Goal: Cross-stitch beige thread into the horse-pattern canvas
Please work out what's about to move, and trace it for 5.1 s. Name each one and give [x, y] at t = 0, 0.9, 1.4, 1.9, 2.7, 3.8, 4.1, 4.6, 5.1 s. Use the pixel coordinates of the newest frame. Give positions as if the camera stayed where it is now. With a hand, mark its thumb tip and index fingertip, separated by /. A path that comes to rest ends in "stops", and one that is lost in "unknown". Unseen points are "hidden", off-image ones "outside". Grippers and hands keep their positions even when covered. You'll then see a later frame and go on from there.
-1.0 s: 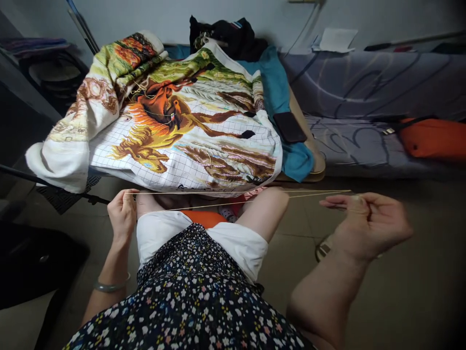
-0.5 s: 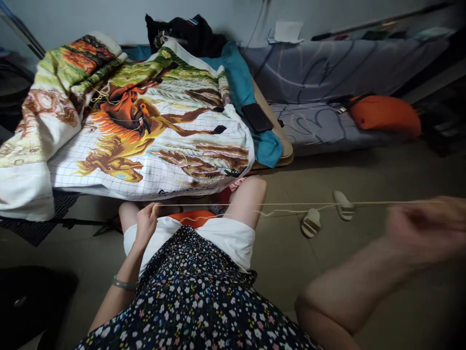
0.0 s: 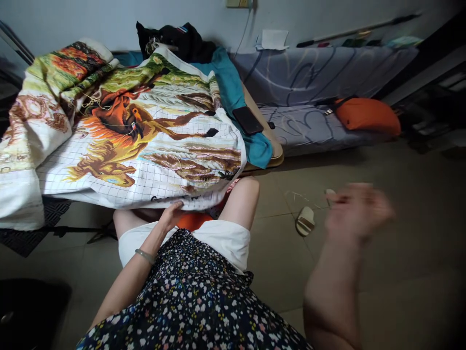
horse-pattern cross-stitch canvas: [142, 131] [144, 135] [143, 134] [130, 129] stops
needle with beige thread: [306, 198] hidden hidden [192, 145] [188, 185] stops
left hand: [182, 203]/[181, 204] [197, 239]/[202, 226] [199, 202]/[204, 199] unknown
right hand: [331, 180]/[325, 188] [236, 213]/[230, 211] [231, 220]/[230, 226] [198, 141]/[192, 143] [190, 186]/[188, 185] stops

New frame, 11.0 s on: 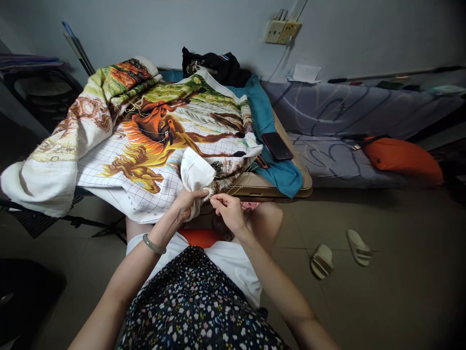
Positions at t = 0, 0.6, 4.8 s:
horse-pattern cross-stitch canvas: [162, 135] [162, 138] [178, 145]
left hand: [209, 192]/[206, 189] [211, 191]/[206, 189] [208, 258]/[217, 252]
right hand: [213, 200]/[211, 201] [211, 198]/[210, 199] [291, 215]/[267, 200]

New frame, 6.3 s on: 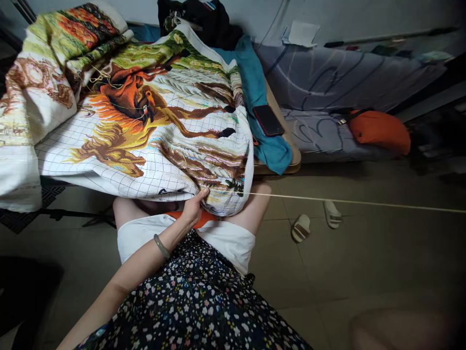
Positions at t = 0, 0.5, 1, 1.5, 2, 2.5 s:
needle with beige thread: hidden hidden [247, 183] [213, 194] [211, 193] [207, 196]

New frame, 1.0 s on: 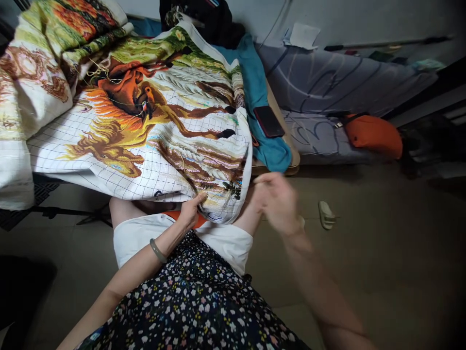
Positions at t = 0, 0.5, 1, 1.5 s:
needle with beige thread: [248, 185] [212, 195] [211, 193] [206, 196]
right hand: [252, 186]/[247, 183] [214, 197]/[210, 198] [213, 196]/[209, 198] [208, 198]/[207, 200]

